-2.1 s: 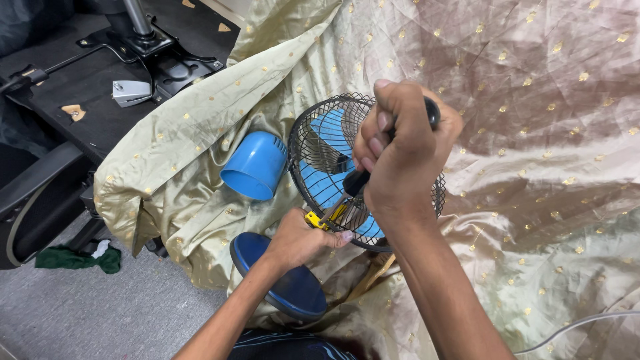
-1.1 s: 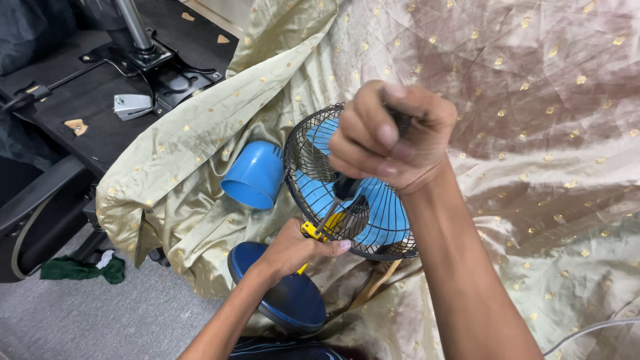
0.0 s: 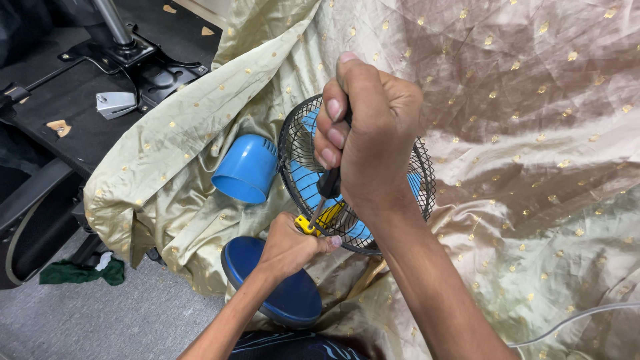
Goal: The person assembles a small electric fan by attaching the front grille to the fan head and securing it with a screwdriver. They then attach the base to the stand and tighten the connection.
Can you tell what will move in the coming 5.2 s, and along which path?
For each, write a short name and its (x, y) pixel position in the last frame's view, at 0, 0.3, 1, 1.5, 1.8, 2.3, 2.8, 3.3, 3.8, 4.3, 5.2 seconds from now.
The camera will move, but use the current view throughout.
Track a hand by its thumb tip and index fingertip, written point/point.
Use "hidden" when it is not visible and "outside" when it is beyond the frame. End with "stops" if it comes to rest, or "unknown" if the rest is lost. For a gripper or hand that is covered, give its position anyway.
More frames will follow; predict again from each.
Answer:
small blue and yellow electric fan: (330, 200) (325, 199) (343, 194) (341, 195) (342, 197) (337, 179) (356, 180) (385, 201) (404, 214) (391, 221) (392, 212)
black-handled screwdriver: (330, 182) (331, 184) (317, 182) (313, 187) (312, 185) (355, 182) (455, 205) (479, 304) (458, 321) (444, 288) (339, 177)
blue plastic motor cover: (245, 169) (245, 169) (245, 169) (245, 169) (245, 169) (245, 169) (245, 169) (245, 169) (245, 169) (245, 169) (298, 136)
left hand: (337, 242)/(326, 242) (339, 243)/(326, 244) (341, 238)/(335, 231) (339, 237)/(331, 229) (332, 238)/(320, 242) (344, 235)/(334, 221) (366, 247)/(347, 230) (397, 268)/(371, 260) (402, 281)/(390, 269) (251, 211)/(241, 194) (240, 233)/(237, 225)
right hand: (349, 55)/(339, 116) (363, 56)/(346, 117) (316, 81)/(327, 139) (315, 108)/(369, 138) (302, 86)/(345, 131) (397, 69)/(403, 116) (578, 154)/(544, 165) (489, 230)/(484, 237) (464, 258)/(463, 264) (437, 221)/(442, 216) (318, 134)/(330, 128)

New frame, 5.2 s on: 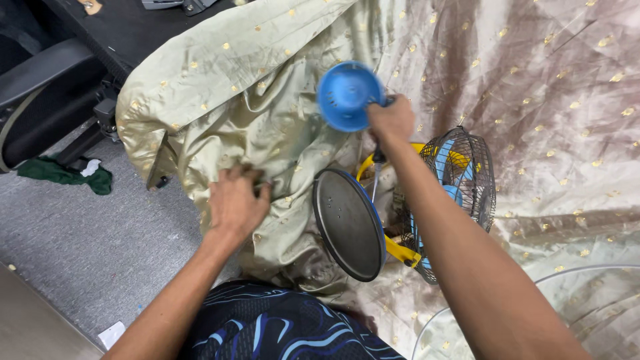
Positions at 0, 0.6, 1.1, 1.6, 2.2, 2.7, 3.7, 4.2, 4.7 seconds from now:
small blue and yellow electric fan: (425, 205) (431, 203) (442, 203) (473, 190) (419, 177) (440, 193) (409, 186) (428, 191) (417, 186)
black-handled screwdriver: (379, 153) (369, 187) (506, 253) (527, 249) (492, 197) (425, 213) (436, 310) (443, 303) (440, 292)
blue plastic motor cover: (350, 96) (352, 83) stops
wooden-handled brush: (399, 259) (399, 259) (399, 259) (399, 259) (406, 244) (405, 255) (402, 278) (409, 287) (409, 287)
left hand: (264, 186)/(260, 176) (230, 160)/(231, 136) (278, 166)/(258, 130) (319, 193)/(321, 161) (369, 257)/(368, 232) (367, 268)/(365, 260) (370, 281)/(372, 272) (452, 185)/(435, 154) (432, 177)/(386, 153)
right hand: (372, 100)/(386, 97) (341, 202)/(367, 187) (477, 179)/(504, 188) (557, 174)/(585, 194) (478, 155)/(501, 169) (388, 177)/(410, 173) (492, 262)/(458, 260) (512, 261)/(455, 252) (498, 250)/(466, 243)

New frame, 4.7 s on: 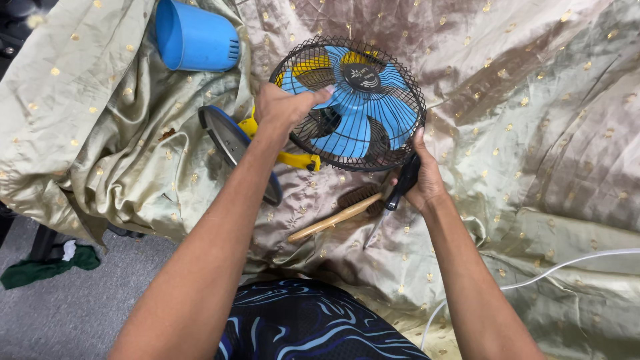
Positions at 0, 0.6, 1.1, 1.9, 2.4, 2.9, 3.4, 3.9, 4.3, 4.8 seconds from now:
small blue and yellow electric fan: (340, 110) (401, 84) (404, 78) (367, 88) (359, 91) (372, 112) (346, 83) (352, 80) (373, 79) (399, 77)
black-handled screwdriver: (394, 198) (423, 192) (440, 178) (432, 192) (443, 233) (291, 215) (279, 206) (282, 208) (300, 191) (315, 177)
blue plastic motor cover: (197, 38) (197, 38) (197, 38) (197, 38) (197, 38) (197, 38) (197, 38) (189, 66) (141, 85) (157, 83)
left hand: (327, 96)/(279, 97) (376, 84)/(334, 15) (347, 102)/(299, 49) (301, 159)/(260, 87) (251, 145)/(250, 92) (234, 128)/(258, 120) (191, 103)/(169, 75) (185, 78)/(182, 79) (133, 107)/(130, 92) (235, 145)/(240, 120)
right hand: (422, 130)/(398, 140) (469, 146)/(465, 148) (449, 151)/(462, 114) (416, 171)/(427, 118) (411, 195)/(412, 185) (262, 227)/(253, 200) (233, 183)/(257, 142) (243, 169)/(258, 157) (269, 150)/(286, 122) (274, 144)/(274, 109)

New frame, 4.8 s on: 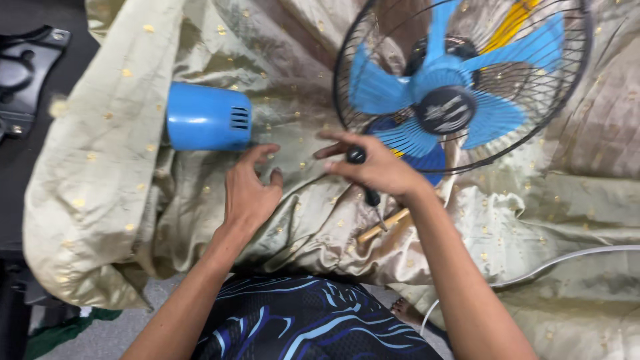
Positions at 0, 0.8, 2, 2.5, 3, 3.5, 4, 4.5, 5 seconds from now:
small blue and yellow electric fan: (445, 85) (396, 82) (345, 89) (321, 85) (342, 22) (365, 61) (388, 96) (378, 100) (383, 88)
black-handled screwdriver: (370, 194) (509, 200) (455, 124) (430, 118) (439, 122) (418, 179) (436, 201) (429, 201) (440, 186)
left hand: (275, 173)/(274, 148) (335, 186)/(336, 159) (241, 137)/(261, 134) (258, 134)/(265, 119) (233, 79)/(254, 31) (250, 116)/(280, 55) (285, 159)/(281, 107) (273, 142)/(244, 134) (268, 126)/(239, 123)
right hand: (324, 169)/(314, 133) (464, 170)/(455, 149) (414, 62)/(413, 57) (374, 58)/(381, 80) (415, 74)/(397, 51) (388, 165)/(397, 129) (392, 186)/(397, 168) (394, 179)/(398, 152) (402, 162)/(424, 112)

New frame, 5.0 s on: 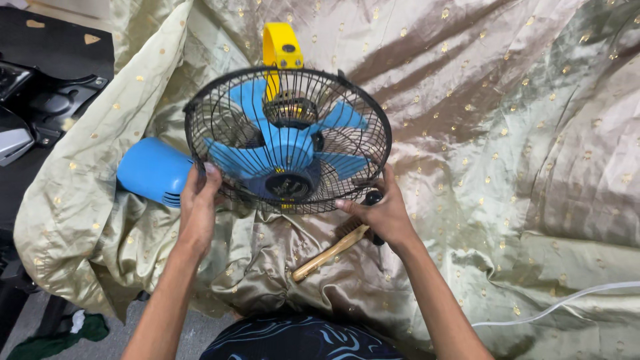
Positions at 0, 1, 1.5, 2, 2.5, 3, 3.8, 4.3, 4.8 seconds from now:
small blue and yellow electric fan: (288, 135) (278, 70) (277, 54) (278, 53) (281, 62) (278, 61) (278, 64) (283, 65) (296, 62)
black-handled screwdriver: (377, 230) (350, 160) (366, 157) (375, 189) (378, 204) (396, 179) (333, 135) (324, 126) (328, 120)
left hand: (210, 162)/(200, 159) (261, 119)/(244, 113) (294, 138)/(282, 131) (298, 135)/(292, 130) (295, 136)/(298, 140) (301, 141)/(297, 139) (312, 146)/(307, 144) (316, 142)/(310, 131) (318, 134)/(311, 128)
right hand: (339, 204)/(366, 159) (349, 88)/(365, 97) (396, 110)/(397, 97) (400, 162)/(393, 154) (378, 217)/(371, 202) (403, 191)/(405, 179) (352, 151)/(339, 127) (340, 139)/(333, 128) (331, 121)/(327, 114)

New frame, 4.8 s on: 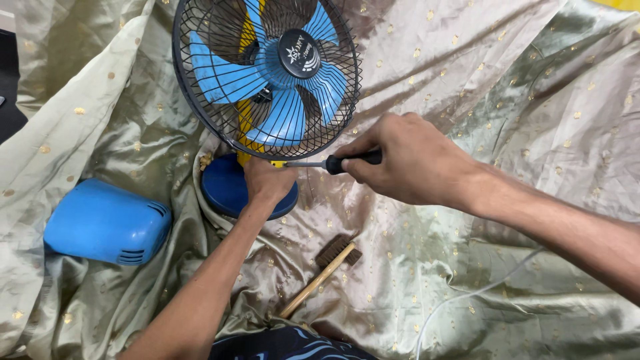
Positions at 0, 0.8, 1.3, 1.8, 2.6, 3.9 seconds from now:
small blue and yellow electric fan: (265, 88) (252, 88) (261, 87) (269, 89) (247, 96) (256, 88)
black-handled screwdriver: (336, 164) (336, 151) (339, 157) (342, 163) (336, 174) (327, 199)
left hand: (294, 162)/(284, 154) (297, 167)/(288, 165) (298, 166)/(285, 163) (302, 162)/(286, 160) (291, 172)/(278, 165) (286, 173)/(274, 168)
right hand: (343, 167)/(331, 156) (346, 153)/(348, 148) (347, 164)/(340, 150) (351, 173)/(345, 153) (348, 182)/(339, 168) (338, 201)/(327, 199)

